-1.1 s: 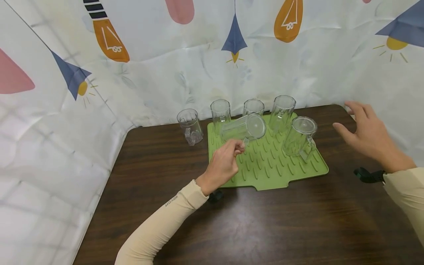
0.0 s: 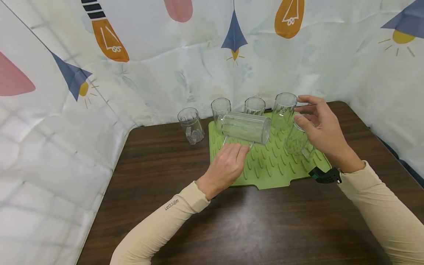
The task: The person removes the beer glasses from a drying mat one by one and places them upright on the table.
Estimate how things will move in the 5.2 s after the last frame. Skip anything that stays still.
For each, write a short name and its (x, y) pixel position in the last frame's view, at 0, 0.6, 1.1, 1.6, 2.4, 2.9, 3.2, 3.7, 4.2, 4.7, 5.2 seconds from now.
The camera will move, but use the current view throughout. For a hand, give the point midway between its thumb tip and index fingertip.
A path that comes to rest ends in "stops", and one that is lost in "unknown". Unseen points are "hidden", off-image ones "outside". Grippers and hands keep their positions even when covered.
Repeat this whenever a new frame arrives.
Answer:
clear glass beer mug: (245, 128) (244, 129) (241, 130) (239, 132) (240, 132) (244, 127) (246, 124) (249, 120) (250, 119) (249, 122) (248, 123)
left hand: (241, 150) (240, 152) (239, 153) (237, 156) (238, 156) (236, 150) (229, 142) (222, 137) stops
right hand: (293, 107) (265, 121) (257, 128) (252, 134) (253, 134) (257, 129) (259, 126) (262, 123) (264, 123) (262, 125) (261, 126)

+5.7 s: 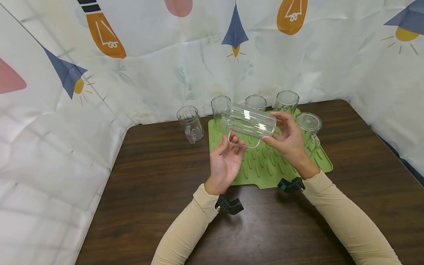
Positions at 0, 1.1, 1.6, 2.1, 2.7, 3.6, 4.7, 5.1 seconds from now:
clear glass beer mug: (250, 122) (247, 125) (242, 127) (238, 127) (231, 126) (216, 119) (168, 113) (157, 114)
left hand: (223, 134) (227, 137) (228, 141) (228, 143) (225, 141) (209, 138) (161, 129) (151, 127)
right hand: (263, 127) (269, 121) (286, 111) (296, 108) (325, 108) (334, 126) (317, 150) (314, 154)

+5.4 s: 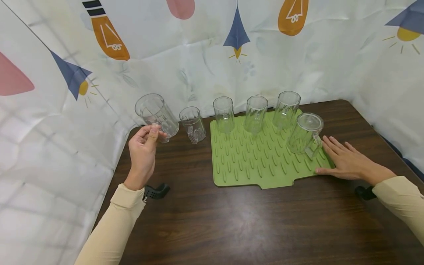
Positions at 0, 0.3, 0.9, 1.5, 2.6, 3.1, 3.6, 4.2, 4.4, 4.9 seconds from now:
clear glass beer mug: (157, 116) (157, 119) (165, 124) (171, 127) stops
left hand: (149, 127) (150, 128) (157, 130) (164, 133) (166, 133) (160, 132) (147, 128) (152, 117) (159, 115) (201, 116)

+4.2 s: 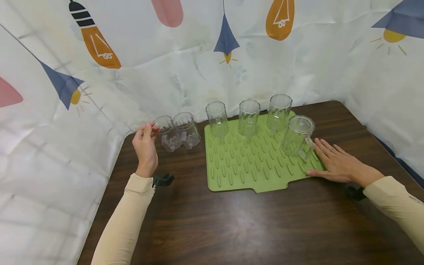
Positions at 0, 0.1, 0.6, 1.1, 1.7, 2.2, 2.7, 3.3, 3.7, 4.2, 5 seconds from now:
left hand: (144, 123) (151, 121) (192, 121) (230, 130) (257, 141) (270, 144) (279, 142) (298, 142) (306, 147) (305, 148) (302, 147)

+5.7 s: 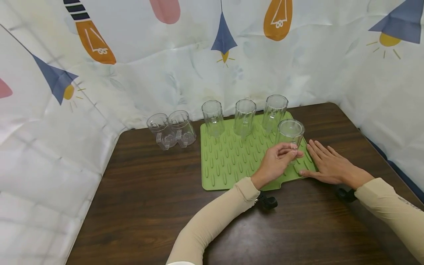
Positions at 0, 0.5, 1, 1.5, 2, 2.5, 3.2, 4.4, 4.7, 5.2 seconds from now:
clear glass beer mug: (289, 139) (288, 140) (284, 141) (280, 142) (273, 142) (264, 143) (252, 143) (245, 137) (246, 135) (242, 132)
left hand: (294, 150) (292, 152) (287, 155) (282, 155) (276, 156) (265, 157) (255, 159) (245, 159) (241, 155) (231, 155)

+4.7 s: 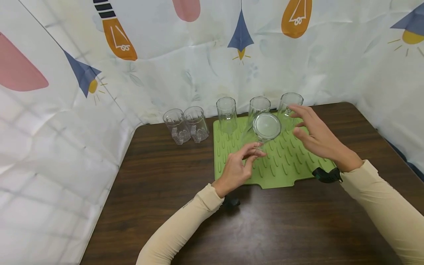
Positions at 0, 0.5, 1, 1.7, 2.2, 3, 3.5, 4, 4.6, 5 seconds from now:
clear glass beer mug: (262, 130) (258, 128) (247, 126) (241, 127) (241, 130) (243, 129) (244, 128) (247, 123) (251, 121) (251, 122)
left hand: (256, 151) (246, 150) (236, 149) (237, 147) (238, 150) (244, 151) (244, 149) (230, 141) (220, 138) (223, 138)
right hand: (285, 116) (273, 111) (265, 109) (255, 123) (252, 131) (256, 129) (257, 127) (260, 122) (264, 121) (264, 121)

